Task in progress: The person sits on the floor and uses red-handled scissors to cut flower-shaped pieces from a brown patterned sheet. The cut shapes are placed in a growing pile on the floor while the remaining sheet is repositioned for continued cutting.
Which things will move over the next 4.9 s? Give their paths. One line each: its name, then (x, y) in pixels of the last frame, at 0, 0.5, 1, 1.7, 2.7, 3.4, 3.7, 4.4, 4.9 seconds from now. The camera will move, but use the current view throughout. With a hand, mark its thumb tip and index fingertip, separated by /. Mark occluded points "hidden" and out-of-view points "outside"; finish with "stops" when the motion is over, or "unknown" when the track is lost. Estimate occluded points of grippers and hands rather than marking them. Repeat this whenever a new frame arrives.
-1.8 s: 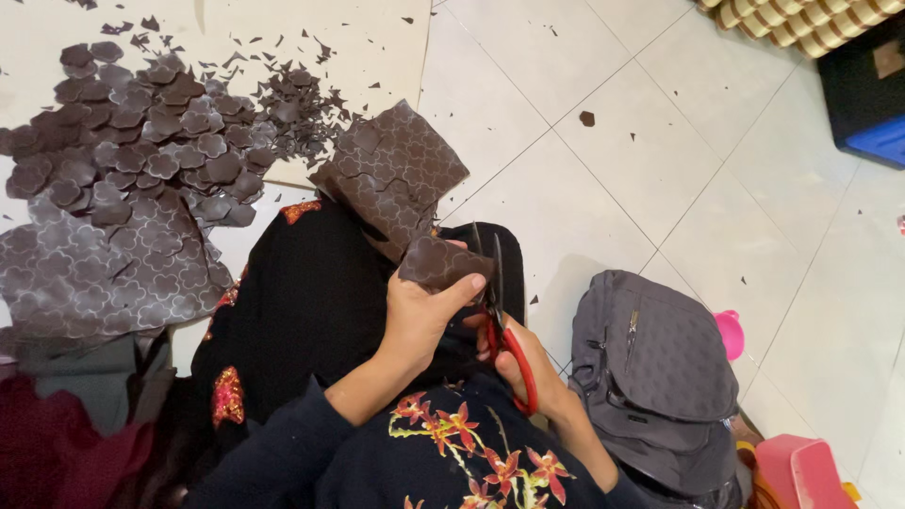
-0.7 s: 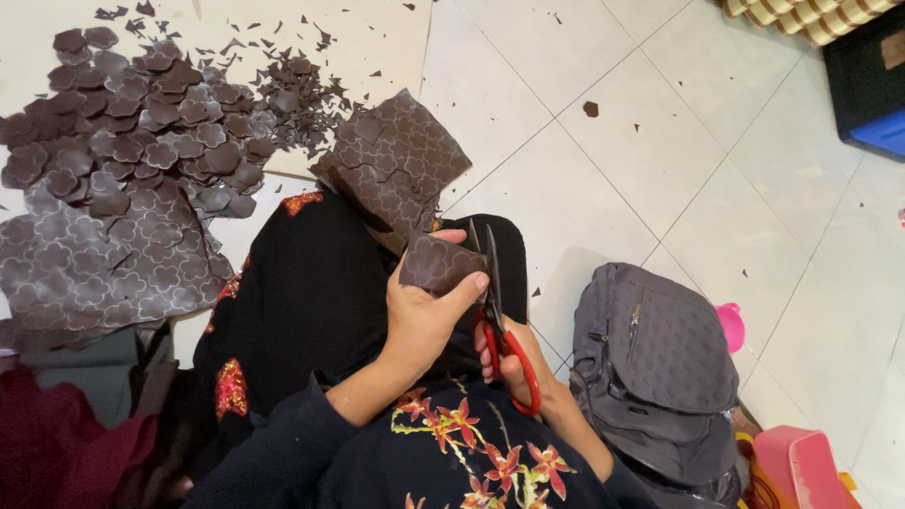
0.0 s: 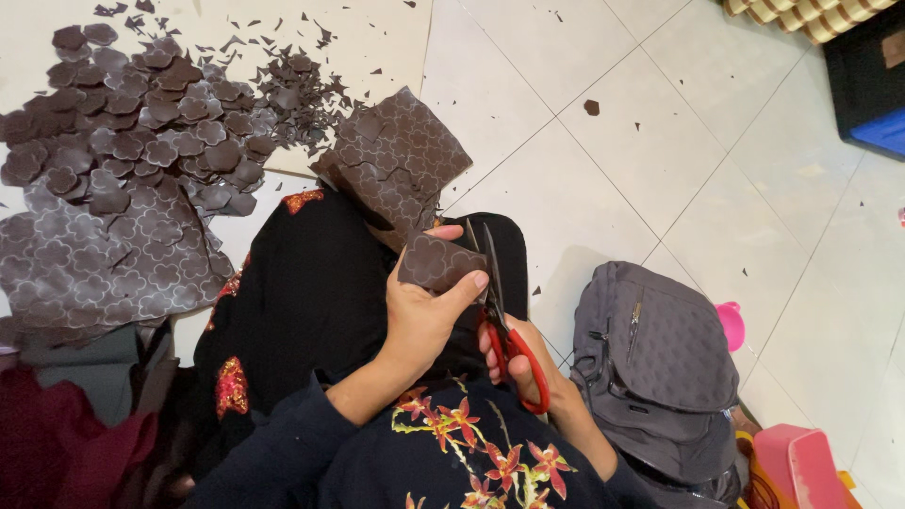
red-handled scissors: (498, 318) (495, 317) (494, 313) (498, 324) (503, 330) (507, 329) (522, 319) (516, 333) (509, 333)
small brown patterned piece: (441, 263) (435, 256) (434, 254) (426, 251) (441, 263) (441, 261) (443, 253) (462, 239) (483, 260)
left hand: (482, 277)/(460, 233) (474, 267)/(452, 228) (472, 265)/(454, 226) (460, 257)/(445, 222) (476, 271)/(463, 237) (479, 272)/(467, 236) (473, 271)/(447, 238) (460, 267)/(454, 233) (470, 279)/(460, 226)
right hand: (529, 365)/(487, 348) (480, 364)/(465, 335) (524, 361)/(460, 345) (501, 358)/(485, 330) (517, 369)/(492, 354) (523, 366)/(500, 359) (541, 358)/(500, 336) (529, 370)/(497, 338) (522, 373)/(487, 340)

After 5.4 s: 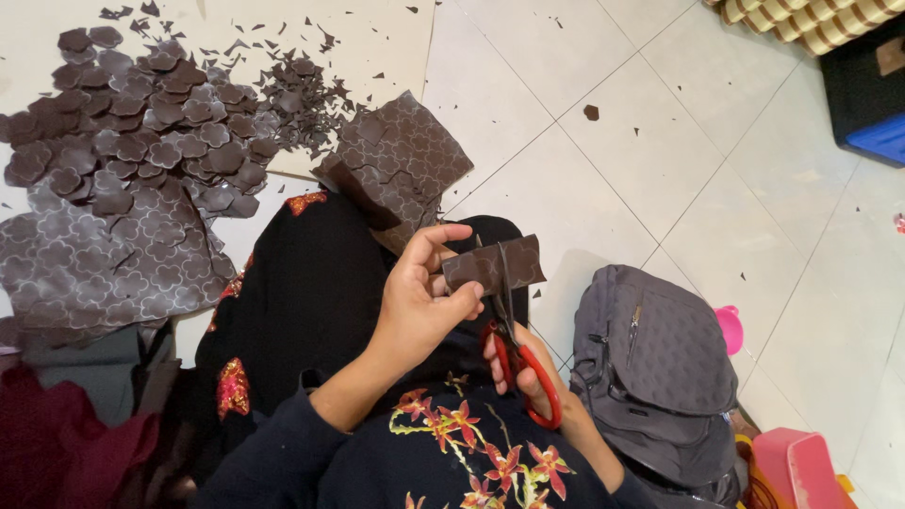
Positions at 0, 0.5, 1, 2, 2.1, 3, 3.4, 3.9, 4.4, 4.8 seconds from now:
small brown patterned piece: (491, 267) (490, 268) (490, 266) (487, 269) (488, 269) (475, 277) (476, 275) stops
right hand: (534, 376)/(491, 352) (534, 376)/(496, 360) (532, 373)/(497, 360) (532, 373)/(505, 364) (533, 374)/(502, 362) (542, 378)/(519, 362) (544, 373)/(521, 362) (542, 373)/(511, 361) stops

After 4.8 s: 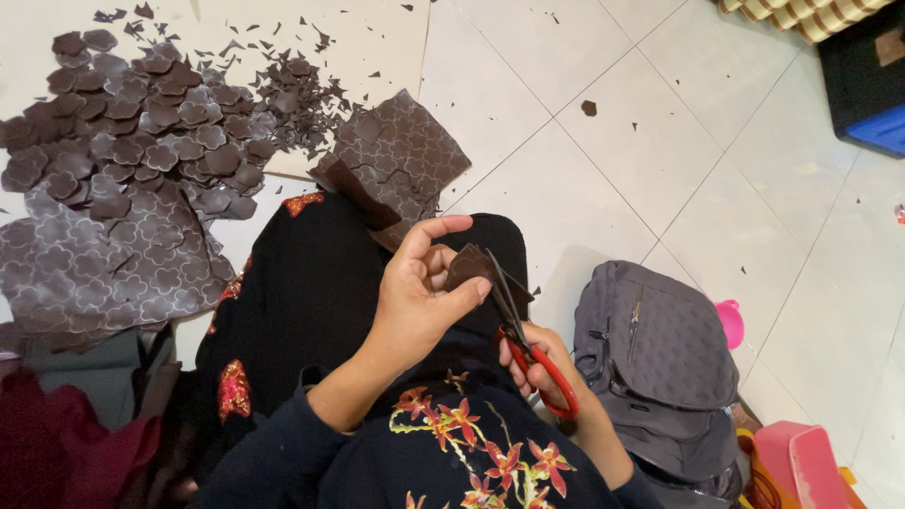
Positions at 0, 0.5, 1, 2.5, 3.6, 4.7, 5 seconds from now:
red-handled scissors: (519, 335) (516, 332) (515, 334) (525, 327) (531, 335) (546, 267) (551, 251)
small brown patterned piece: (474, 267) (474, 267) (471, 266) (476, 282) (475, 287) (487, 255) (488, 258)
left hand: (484, 284)/(467, 225) (486, 280)/(469, 227) (482, 277)/(468, 233) (482, 286)/(475, 294) (486, 294)/(479, 295) (486, 258)/(484, 247) (489, 264)/(485, 256)
right hand: (543, 373)/(507, 362) (537, 367)/(510, 367) (538, 356)/(508, 367) (548, 374)/(505, 338) (564, 372)/(528, 362) (506, 317)/(516, 287) (503, 290)/(517, 269)

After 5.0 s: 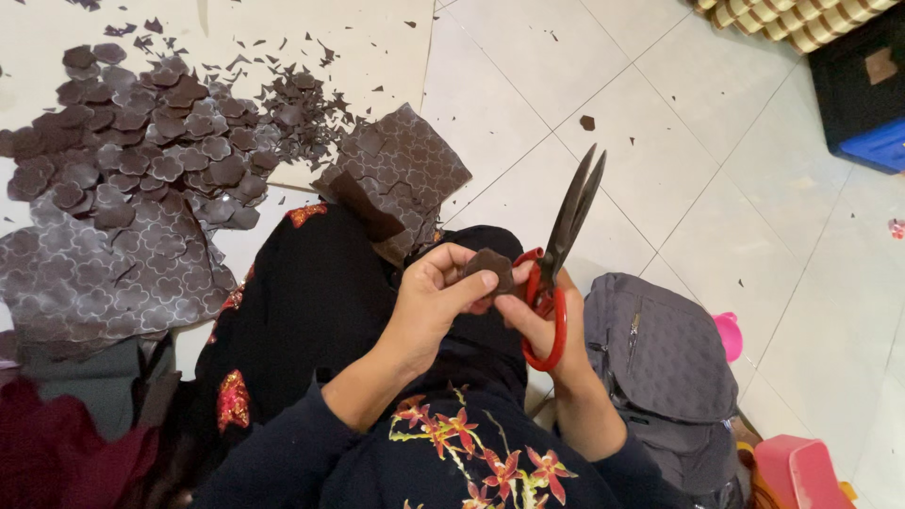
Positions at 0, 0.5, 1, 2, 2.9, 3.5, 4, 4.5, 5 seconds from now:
red-handled scissors: (552, 263) (531, 278) (500, 311) (505, 313) (508, 309) (514, 315) (533, 288) (520, 296) (499, 313)
small brown patterned piece: (489, 270) (468, 254) (467, 258) (466, 262) (469, 266) (466, 266) (448, 244) (452, 227) (446, 224)
left hand: (490, 276)/(486, 268) (472, 262)/(460, 248) (475, 264)/(460, 252) (477, 271)/(468, 250) (482, 276)/(475, 256) (480, 277)/(475, 256) (452, 257)/(452, 228) (426, 228)/(435, 216) (422, 227)/(430, 216)
right hand: (504, 302)/(518, 280) (519, 327)/(502, 284) (508, 363)/(473, 299) (534, 364)/(476, 326) (541, 361)/(479, 312) (551, 360)/(505, 342) (528, 319)/(517, 311) (515, 313)/(511, 322) (489, 326)/(496, 339)

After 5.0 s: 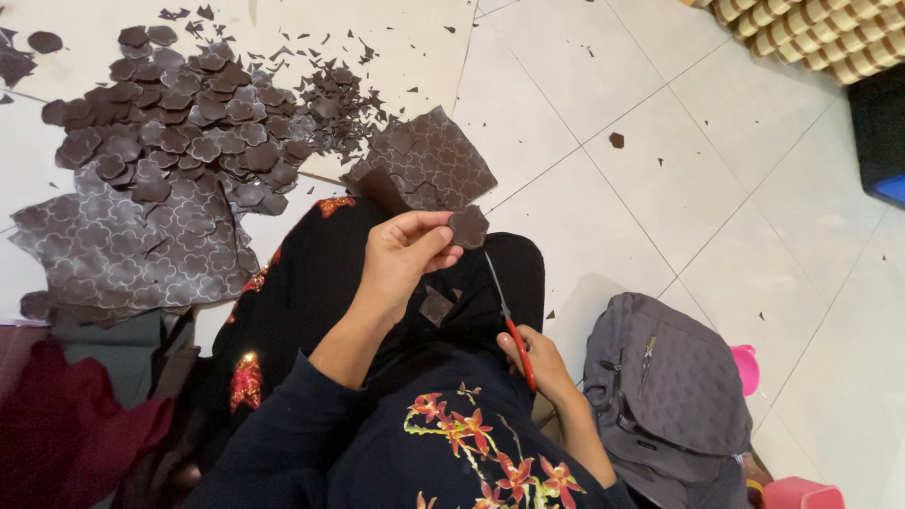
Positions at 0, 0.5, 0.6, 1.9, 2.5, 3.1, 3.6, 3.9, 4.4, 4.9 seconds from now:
red-handled scissors: (511, 322) (508, 323) (507, 323) (534, 338) (520, 352) (527, 352) (533, 351) (593, 283) (444, 126) (465, 142)
small brown patterned piece: (468, 228) (355, 196) (262, 156) hidden hidden hidden hidden hidden hidden hidden
small brown patterned piece: hidden hidden hidden hidden hidden hidden hidden (336, 153) (422, 129) (422, 145)
left hand: (445, 229)/(453, 218) (341, 200)/(339, 190) (265, 171)/(248, 159) (247, 210)/(252, 195) (247, 307)/(253, 311) (314, 270)/(312, 282) (178, 156)/(195, 155) (328, 170)/(349, 135) (413, 143)/(409, 118) (405, 135)/(411, 130)
right hand: (500, 335)/(505, 348) (498, 335)/(504, 350) (499, 335)/(502, 350) (525, 330)/(520, 350) (514, 336)/(514, 342) (517, 333)/(521, 342) (522, 324)/(525, 322) (585, 268)/(570, 289) (422, 141)/(430, 138) (432, 157)/(444, 154)

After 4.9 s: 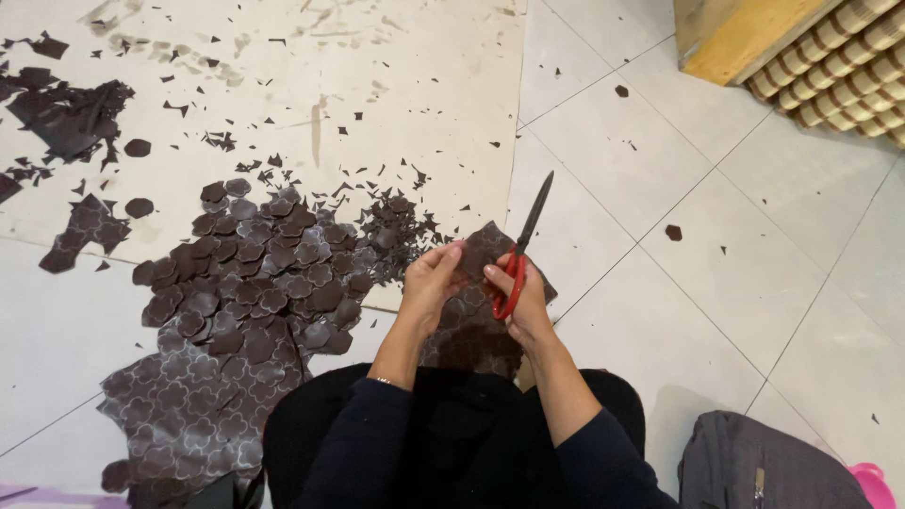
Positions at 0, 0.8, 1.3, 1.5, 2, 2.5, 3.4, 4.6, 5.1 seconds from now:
red-handled scissors: (520, 250) (467, 291) (463, 297) (463, 297) (465, 300) stops
small brown patterned piece: (478, 257) (426, 254) (431, 262) (430, 263) (429, 264) (429, 264) (433, 275) stops
left hand: (461, 252)/(466, 244) (427, 249)/(417, 242) (438, 260)/(425, 249) (439, 262)/(426, 250) (439, 264)/(427, 251) (439, 264)/(427, 251) (443, 277)/(440, 270) (438, 277)/(436, 281) (437, 277)/(435, 281)
right hand: (488, 267)/(499, 262) (459, 304)/(456, 308) (456, 310)/(452, 313) (457, 311)/(455, 317) (463, 312)/(463, 326) (460, 312)/(463, 325) (463, 319)/(461, 311) (475, 315)/(460, 328) (481, 315)/(462, 334)

